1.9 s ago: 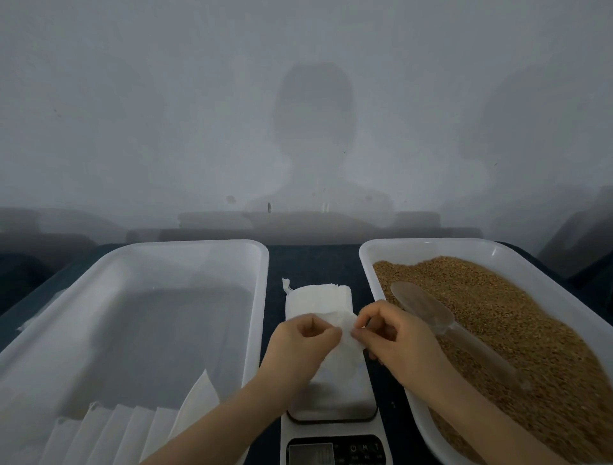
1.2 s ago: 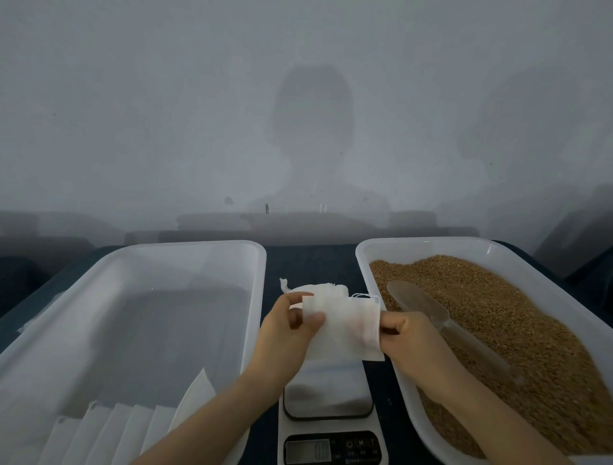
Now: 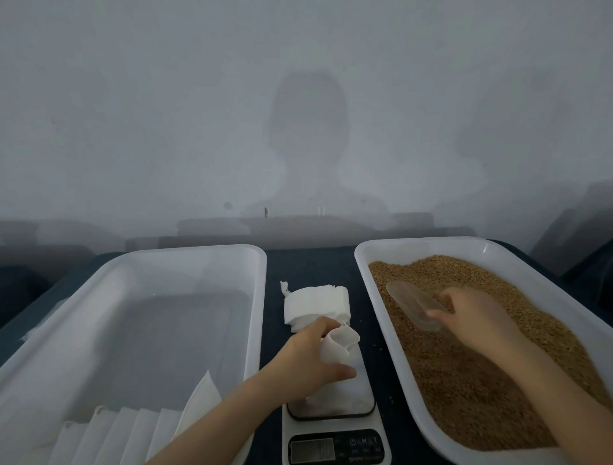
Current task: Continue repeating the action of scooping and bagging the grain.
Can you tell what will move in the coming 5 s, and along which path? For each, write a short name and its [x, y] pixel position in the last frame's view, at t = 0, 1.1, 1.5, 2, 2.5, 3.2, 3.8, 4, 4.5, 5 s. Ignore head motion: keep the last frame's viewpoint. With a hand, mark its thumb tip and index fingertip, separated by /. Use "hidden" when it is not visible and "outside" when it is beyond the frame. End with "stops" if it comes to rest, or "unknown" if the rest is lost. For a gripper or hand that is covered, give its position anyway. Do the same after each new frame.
clear plastic scoop: [443, 316] [505, 290] [456, 301] [456, 306] [454, 298] [422, 312] [416, 320] [413, 319] [402, 308] [378, 295]
left hand: [358, 367]/[345, 324] [355, 366]/[341, 323] [355, 365]/[341, 323] [355, 362]/[340, 319] [355, 360]/[339, 314] [357, 360]/[334, 316] [362, 366]/[343, 319] [365, 366]/[345, 319] [368, 366]/[347, 318] [361, 351]/[336, 312]
right hand: [426, 316]/[438, 305] [498, 289]/[490, 282] [453, 300]/[447, 303] [454, 313]/[446, 300] [454, 311]/[442, 295] [424, 323]/[407, 302] [412, 328]/[396, 305] [410, 323]/[394, 303] [395, 310]/[376, 298] [382, 282]/[376, 291]

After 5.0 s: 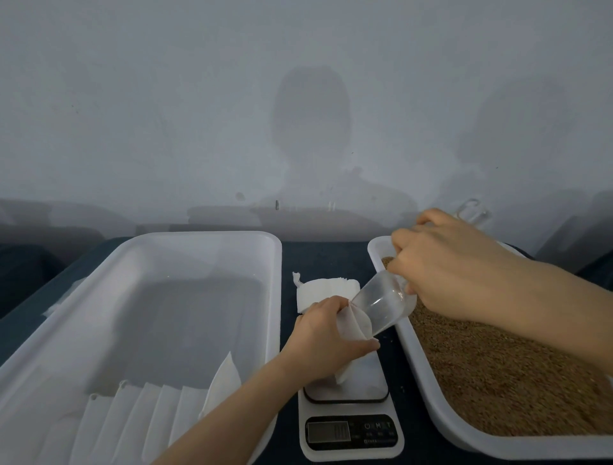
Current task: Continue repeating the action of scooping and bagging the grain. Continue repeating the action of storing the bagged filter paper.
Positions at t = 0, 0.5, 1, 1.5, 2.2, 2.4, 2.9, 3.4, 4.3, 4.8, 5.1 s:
clear plastic scoop: [408, 281] [403, 280] [432, 259] [496, 295] [479, 332] [477, 332] [478, 336] [476, 338] [472, 342] stops
left hand: [378, 339]/[353, 302] [370, 333]/[350, 305] [367, 332]/[350, 308] [368, 331]/[350, 306] [368, 330]/[350, 306] [369, 330]/[350, 307] [368, 331]/[351, 308] [368, 333]/[351, 311] [334, 313]/[328, 318] [333, 325]/[330, 327] [330, 321]/[328, 325]
right hand: [407, 272]/[399, 280] [418, 265]/[395, 273] [441, 276]/[426, 254] [480, 303]/[459, 283] [467, 328]/[456, 322] [469, 330]/[460, 325] [468, 343]/[463, 340] [402, 331]/[388, 303] [363, 314]/[354, 291] [363, 326]/[354, 310] [365, 322]/[358, 317]

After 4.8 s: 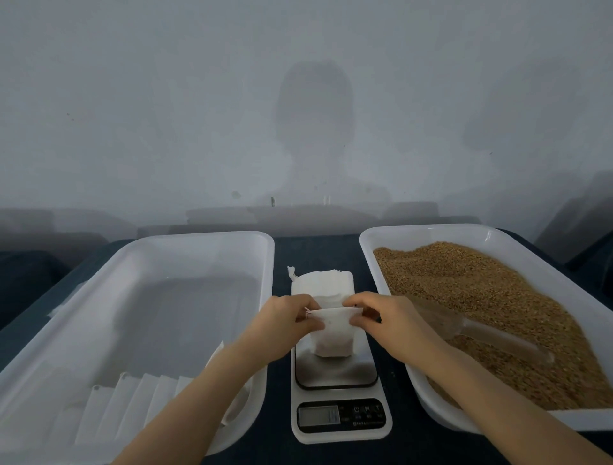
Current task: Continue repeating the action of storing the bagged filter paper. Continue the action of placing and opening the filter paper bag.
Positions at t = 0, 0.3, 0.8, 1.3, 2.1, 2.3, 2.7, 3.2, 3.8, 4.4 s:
white filter paper bag: [333, 332] [332, 331] [332, 330] [332, 329] [332, 329] [332, 329] [332, 332] [204, 288] [87, 348] [92, 353]
left hand: [322, 315]/[318, 317] [319, 311]/[318, 315] [319, 308]/[318, 314] [321, 314]/[318, 316] [319, 312]/[318, 312] [319, 312]/[318, 312] [337, 334]/[332, 297] [193, 274]/[171, 295] [75, 358]/[68, 344] [306, 276]/[304, 272]
right hand: [350, 314]/[341, 300] [352, 310]/[346, 306] [353, 310]/[347, 306] [352, 310]/[348, 303] [352, 310]/[348, 301] [353, 310]/[349, 302] [346, 322]/[340, 313] [356, 303]/[344, 293] [360, 301]/[349, 295] [363, 300]/[354, 297]

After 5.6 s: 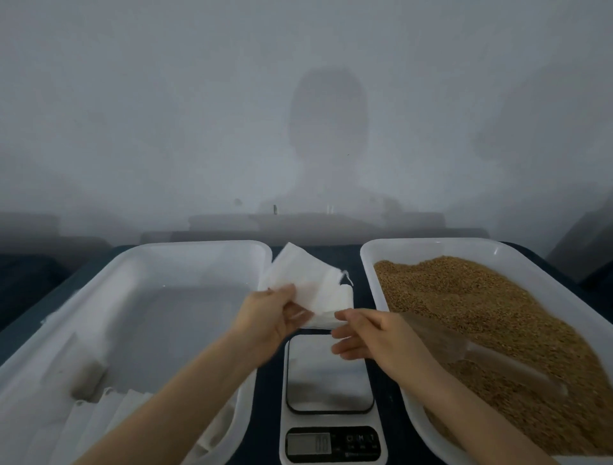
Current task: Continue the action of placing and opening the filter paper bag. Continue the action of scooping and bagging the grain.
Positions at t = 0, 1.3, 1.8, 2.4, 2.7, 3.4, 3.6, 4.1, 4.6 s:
white filter paper bag: [305, 280] [329, 333] [336, 339] [330, 343] [331, 331] [338, 314] [333, 315] [330, 341] [328, 341]
left hand: [294, 291]/[299, 290] [324, 306]/[327, 307] [335, 314]/[339, 323] [331, 318]/[326, 329] [341, 324]/[342, 327] [306, 294]/[315, 308] [323, 300]/[308, 280] [353, 349]/[341, 310] [345, 344]/[338, 307]
right hand: [344, 312]/[332, 316] [338, 316]/[340, 326] [330, 329]/[340, 339] [343, 326]/[338, 332] [338, 329]/[332, 343] [356, 303]/[353, 326] [353, 310]/[349, 330] [339, 323]/[334, 337] [331, 335]/[326, 321]

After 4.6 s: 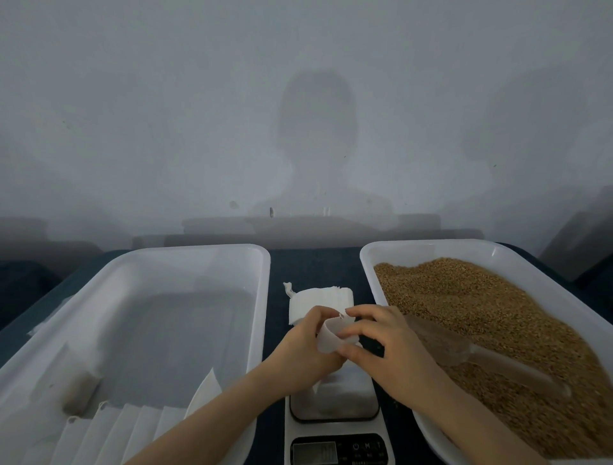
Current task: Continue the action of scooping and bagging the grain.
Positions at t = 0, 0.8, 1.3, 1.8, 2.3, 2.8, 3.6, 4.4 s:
clear plastic scoop: [468, 351] [473, 330] [434, 294] [450, 292] [476, 309] [470, 301] [415, 297] [401, 294]
right hand: [336, 342]/[331, 327] [469, 333]/[470, 330] [432, 295]/[430, 292] [451, 301]/[445, 295] [476, 324]/[468, 303] [476, 327]/[456, 298] [417, 307]/[396, 286] [420, 309]/[401, 295]

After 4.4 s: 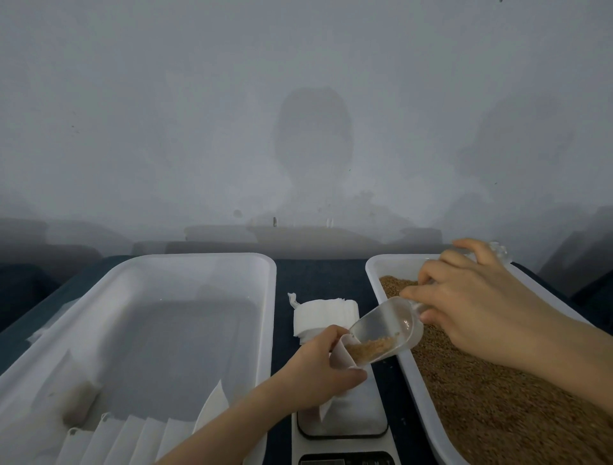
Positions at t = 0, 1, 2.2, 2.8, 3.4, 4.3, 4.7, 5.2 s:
clear plastic scoop: [418, 309] [479, 282] [458, 327] [474, 317] [467, 315] [428, 314] [418, 307] [401, 299]
left hand: [367, 366]/[356, 333] [354, 359]/[346, 333] [358, 363]/[346, 333] [357, 365]/[345, 333] [357, 366]/[345, 335] [359, 363]/[345, 331] stops
right hand: [433, 325]/[414, 310] [487, 292]/[477, 271] [454, 325]/[454, 309] [468, 325]/[467, 307] [466, 328]/[450, 299] [427, 316]/[413, 295] [412, 303]/[392, 286] [394, 294]/[370, 281]

